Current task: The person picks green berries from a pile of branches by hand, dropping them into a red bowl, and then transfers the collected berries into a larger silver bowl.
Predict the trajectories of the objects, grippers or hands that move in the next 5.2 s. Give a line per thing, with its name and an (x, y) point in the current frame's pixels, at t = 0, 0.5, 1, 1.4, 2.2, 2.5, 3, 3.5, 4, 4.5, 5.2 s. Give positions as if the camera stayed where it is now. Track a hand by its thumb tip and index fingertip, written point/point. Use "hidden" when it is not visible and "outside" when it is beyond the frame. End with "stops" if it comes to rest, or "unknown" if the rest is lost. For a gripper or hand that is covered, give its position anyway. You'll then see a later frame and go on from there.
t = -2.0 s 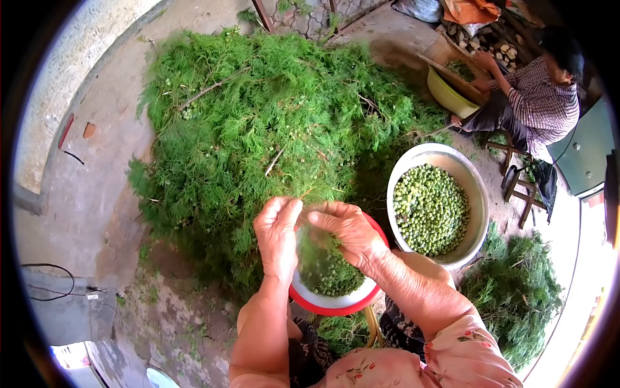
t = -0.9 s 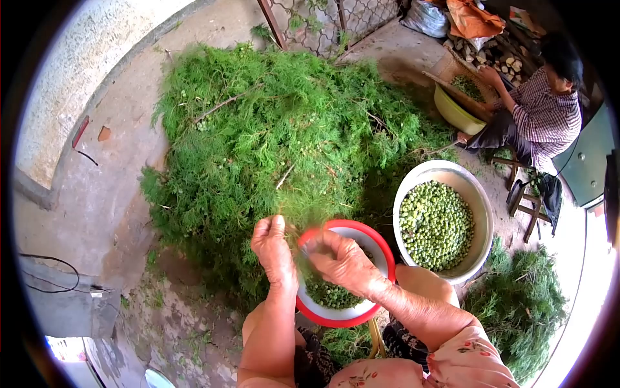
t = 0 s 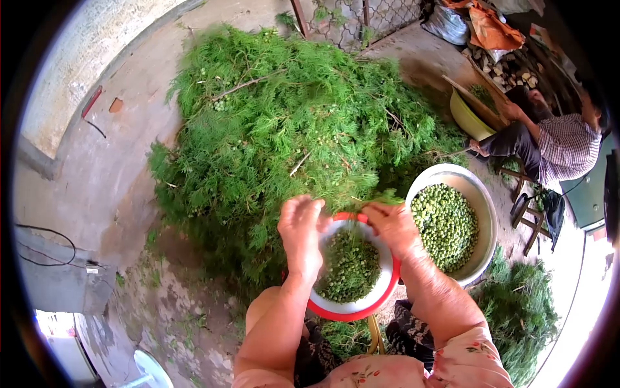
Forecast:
small green cypress sprig: (376, 199) (469, 258) hidden hidden hidden hidden hidden hidden hidden hidden hidden
large cypress branch with berries: (294, 74) (294, 74) (294, 74) (294, 74) (281, 78) (290, 92) (280, 156) (299, 183) (290, 191) (289, 199) (289, 199)
leafy green cypress sprig: hidden hidden hidden hidden hidden hidden hidden hidden hidden (282, 187) (338, 252)
left hand: (315, 201)/(312, 197) (342, 221)/(343, 223) (334, 222)/(336, 221) (302, 208)/(308, 207) (298, 213)/(301, 209) (303, 210)/(306, 208) (290, 205)/(293, 202) (288, 198)/(291, 196) (283, 196)/(288, 195) (241, 198)/(243, 198) (332, 266)/(330, 249)
right hand: (366, 211)/(361, 210) (475, 255)/(476, 258) (406, 223)/(407, 213) (330, 137)/(330, 123) (280, 97)/(287, 88) (285, 116)/(288, 124) (264, 203)/(263, 199) (256, 209)/(247, 200) (276, 191)/(280, 187) (297, 172)/(297, 171) (337, 328)/(327, 319)

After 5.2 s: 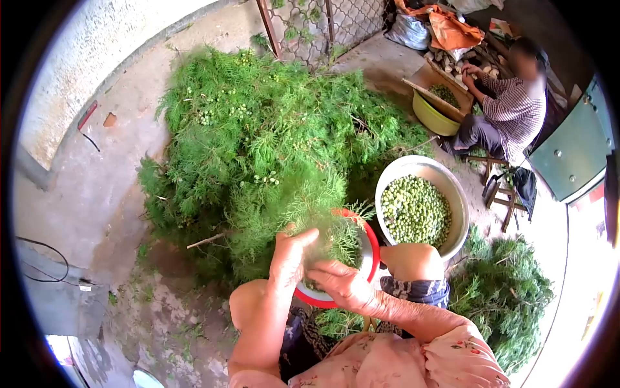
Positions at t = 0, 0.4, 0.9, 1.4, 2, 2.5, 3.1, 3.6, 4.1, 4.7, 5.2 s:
large cypress branch with berries: (274, 199) (274, 199) (274, 199) (274, 199) (274, 199) (274, 199) (274, 199) (274, 199) (294, 238) (299, 248) (301, 242)
leafy green cypress sprig: (317, 215) (334, 260) (349, 280) (356, 277) (356, 274) (340, 285) (432, 248) hidden hidden hidden hidden
left hand: (314, 228)/(310, 217) (336, 289)/(334, 282) (347, 315)/(346, 317) (351, 315)/(350, 310) (340, 317)/(340, 308) (334, 323)/(330, 318) (344, 320)/(341, 311) (348, 319)/(344, 311) (285, 252)/(281, 246) (267, 239)/(265, 240) (280, 246)/(277, 252)
right hand: (326, 284)/(315, 273) (339, 285)/(337, 287) (369, 255)/(369, 260) (370, 283)/(369, 282) (360, 273)/(359, 271) (360, 274)/(360, 272) (426, 258)/(423, 260) (484, 266)/(482, 262) (466, 255)/(464, 250) (465, 248)/(462, 243) (378, 271)/(376, 259)

